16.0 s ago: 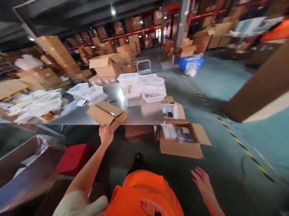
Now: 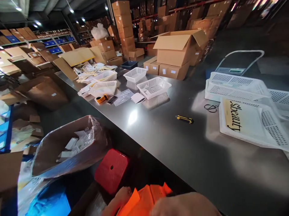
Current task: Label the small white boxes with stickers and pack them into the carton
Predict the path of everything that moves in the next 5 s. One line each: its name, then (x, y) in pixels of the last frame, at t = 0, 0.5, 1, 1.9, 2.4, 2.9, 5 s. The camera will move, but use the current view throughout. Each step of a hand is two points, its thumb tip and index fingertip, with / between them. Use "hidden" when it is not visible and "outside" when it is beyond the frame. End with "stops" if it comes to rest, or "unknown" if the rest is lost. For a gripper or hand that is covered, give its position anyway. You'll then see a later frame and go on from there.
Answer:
sheet of printed stickers: hidden hidden hidden (130, 100) (136, 98) (127, 105) (127, 110)

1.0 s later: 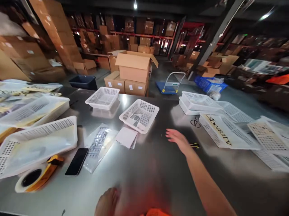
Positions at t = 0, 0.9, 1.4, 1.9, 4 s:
sheet of printed stickers: hidden (118, 153) (128, 146) (115, 165) (118, 172)
clear plastic bag of sticker sheets: (98, 146) (98, 146) (103, 140) (104, 148) (105, 147)
left hand: (115, 198)/(118, 195) (118, 155)/(119, 156) (100, 153)/(101, 151) unknown
right hand: (157, 131)/(158, 128) (120, 169)/(121, 164) (125, 150)/(127, 153) (117, 160)/(115, 163) (119, 168)/(120, 169)

